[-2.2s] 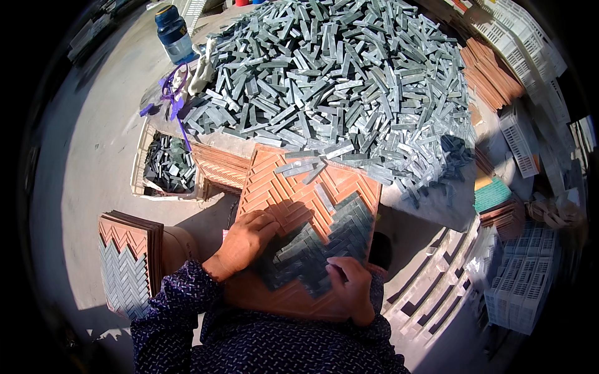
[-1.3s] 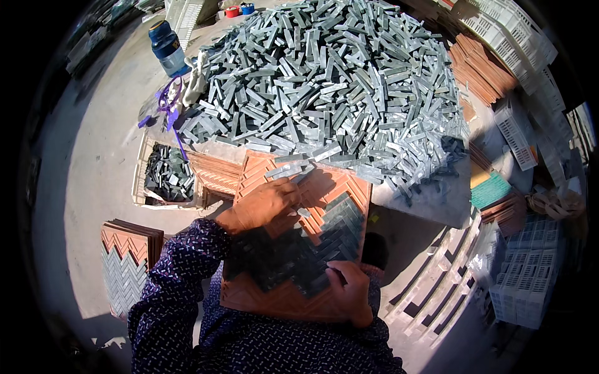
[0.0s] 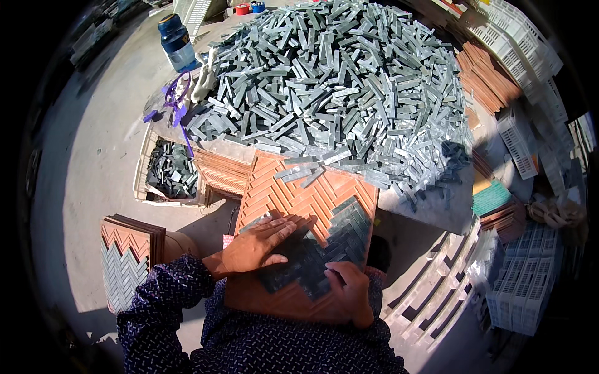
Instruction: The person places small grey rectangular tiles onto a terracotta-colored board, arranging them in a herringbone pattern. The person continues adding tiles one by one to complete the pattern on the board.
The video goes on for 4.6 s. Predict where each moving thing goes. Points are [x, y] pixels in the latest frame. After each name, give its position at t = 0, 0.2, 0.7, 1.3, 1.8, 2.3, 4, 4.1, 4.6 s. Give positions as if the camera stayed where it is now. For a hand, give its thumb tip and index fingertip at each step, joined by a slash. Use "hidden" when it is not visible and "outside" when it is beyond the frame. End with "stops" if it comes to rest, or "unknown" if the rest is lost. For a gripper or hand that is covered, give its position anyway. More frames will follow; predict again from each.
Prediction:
small grey tile: [287, 173] [285, 173] [282, 224] hidden hidden hidden hidden hidden hidden
small grey tile: [297, 176] [297, 176] [297, 176] [297, 176] [297, 176] [300, 176] [292, 173] [293, 173] [249, 206]
left hand: [286, 254]/[293, 223] [285, 192]/[287, 178] [272, 216]/[278, 206] [224, 231]/[224, 225] [236, 233]/[236, 228] [233, 234]/[232, 229] [254, 226]/[253, 219] [253, 227]/[253, 219] [247, 224]/[246, 212]
right hand: [328, 271]/[330, 264] [326, 273]/[328, 266] [310, 259]/[313, 251] [288, 230]/[291, 225] [290, 218]/[291, 210] [309, 182]/[311, 168] [299, 174]/[297, 165] [299, 176]/[297, 166] [265, 207]/[260, 200]

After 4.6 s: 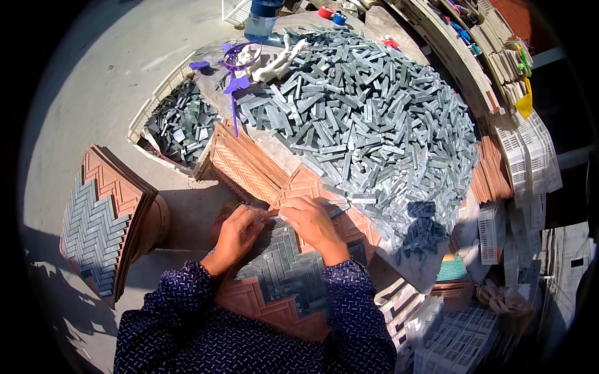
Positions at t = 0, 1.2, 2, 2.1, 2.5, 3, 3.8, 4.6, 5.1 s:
small grey tile: hidden [327, 219] [303, 226] [301, 231] [302, 235] hidden hidden hidden hidden
small grey tile: [338, 211] [338, 211] [338, 211] [338, 211] [338, 211] [339, 210] [313, 246] hidden hidden
small grey tile: [334, 191] [334, 191] [334, 191] [334, 191] [334, 191] [334, 191] [334, 191] [333, 209] [333, 254]
left hand: [263, 227]/[267, 215] [273, 228]/[265, 197] [268, 221]/[269, 212] [266, 221]/[268, 212] [250, 210]/[252, 200] [286, 258]/[295, 237] [253, 241]/[259, 229] [288, 274]/[300, 245] [287, 272]/[300, 245]
right hand: [288, 218]/[286, 210] [335, 230]/[338, 224] [303, 238]/[310, 229] [301, 242]/[307, 232] [303, 238]/[306, 231] [330, 207]/[349, 205] [319, 242]/[320, 240] [332, 217]/[334, 209] [331, 261]/[332, 258]

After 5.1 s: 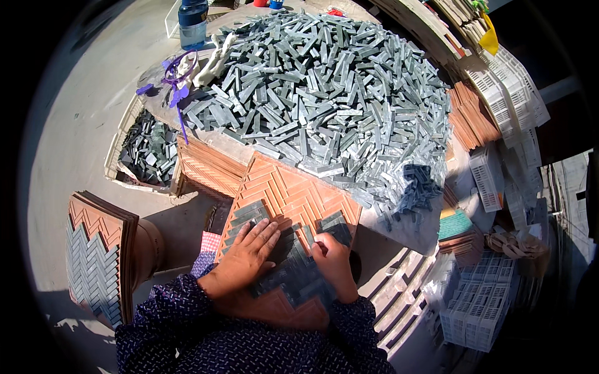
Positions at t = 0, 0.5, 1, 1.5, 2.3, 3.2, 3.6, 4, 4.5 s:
small grey tile: hidden hidden hidden [329, 171] [317, 186] [307, 222] hidden hidden hidden
small grey tile: hidden hidden hidden hidden hidden [318, 179] [319, 175] [311, 205] [309, 218]
left hand: [272, 264]/[277, 234] [251, 264]/[256, 242] [250, 264]/[257, 247] [245, 262]/[250, 247] [239, 258]/[244, 247] [243, 258]/[247, 247] [243, 257]/[247, 247] [239, 255]/[243, 245] [239, 254]/[243, 243]
right hand: [314, 244]/[316, 240] [309, 247]/[310, 243] [306, 241]/[309, 239] [331, 180]/[331, 169] [319, 193]/[317, 177] [307, 224]/[308, 216] [310, 181]/[324, 174] [317, 211]/[318, 203] [308, 215]/[306, 200]

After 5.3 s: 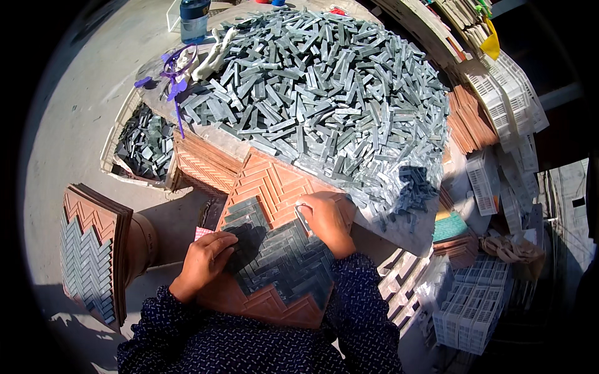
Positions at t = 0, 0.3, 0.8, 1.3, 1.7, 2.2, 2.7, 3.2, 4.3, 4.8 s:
small grey tile: hidden hidden hidden [335, 175] [284, 214] [279, 224] [279, 223] [286, 215] [286, 215] hidden
small grey tile: hidden hidden hidden hidden hidden hidden hidden hidden [343, 170] [279, 198]
right hand: [299, 209]/[301, 202] [297, 209]/[300, 203] [309, 210]/[309, 202] [331, 182]/[334, 170] [295, 202]/[298, 204] [292, 218]/[297, 215] [285, 217]/[287, 214] [320, 157]/[333, 151] [331, 172]/[341, 171] [285, 207]/[287, 197]

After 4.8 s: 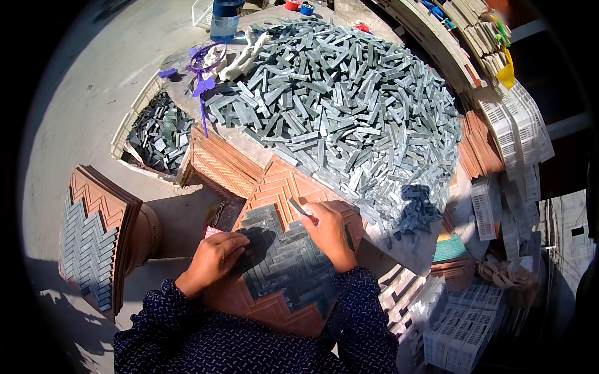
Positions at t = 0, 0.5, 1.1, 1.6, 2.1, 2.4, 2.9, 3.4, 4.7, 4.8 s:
small grey tile: [298, 208] [284, 213] [285, 210] hidden hidden hidden hidden hidden hidden hidden
small grey tile: hidden hidden hidden [378, 213] [367, 204] [325, 223] [321, 225] [322, 226] hidden hidden
small grey tile: hidden hidden hidden hidden hidden hidden hidden [358, 197] [306, 213] [304, 212]
left hand: [241, 250]/[246, 242] [242, 250]/[248, 241] [264, 248]/[271, 232] [273, 241]/[281, 206] unknown
right hand: [303, 217]/[306, 207] [284, 226]/[289, 212] [285, 219]/[292, 209] [374, 216]/[380, 209] [360, 209]/[364, 200] [325, 215]/[322, 208] [324, 223]/[319, 210] [356, 204]/[358, 193] [311, 212]/[320, 207] [316, 206]/[323, 203]

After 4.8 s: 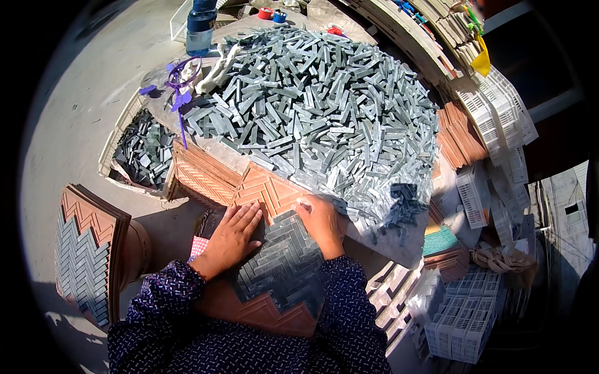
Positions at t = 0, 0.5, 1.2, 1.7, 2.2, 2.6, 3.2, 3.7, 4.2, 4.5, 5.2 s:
small grey tile: hidden [304, 186] [272, 205] [268, 208] hidden hidden hidden hidden hidden hidden hidden
small grey tile: hidden hidden hidden hidden hidden hidden [270, 208] [270, 244] [272, 261] [273, 260] hidden
left hand: [258, 245]/[259, 211] [259, 245]/[260, 211] [261, 246]/[262, 212] [262, 245]/[263, 212] [270, 256]/[272, 221] [272, 256]/[276, 220] [245, 280]/[244, 253] [262, 260]/[270, 255] [264, 271]/[269, 272] [263, 271]/[268, 273] [135, 168]/[150, 165]
right hand: [295, 209]/[302, 205] [298, 194]/[305, 193] [274, 215]/[279, 208] [272, 213]/[276, 208] [299, 251]/[302, 244] [306, 264]/[308, 259] [271, 212]/[267, 197] [278, 235]/[276, 233] [279, 240]/[281, 251] [287, 238]/[280, 250] [288, 249]/[284, 247]

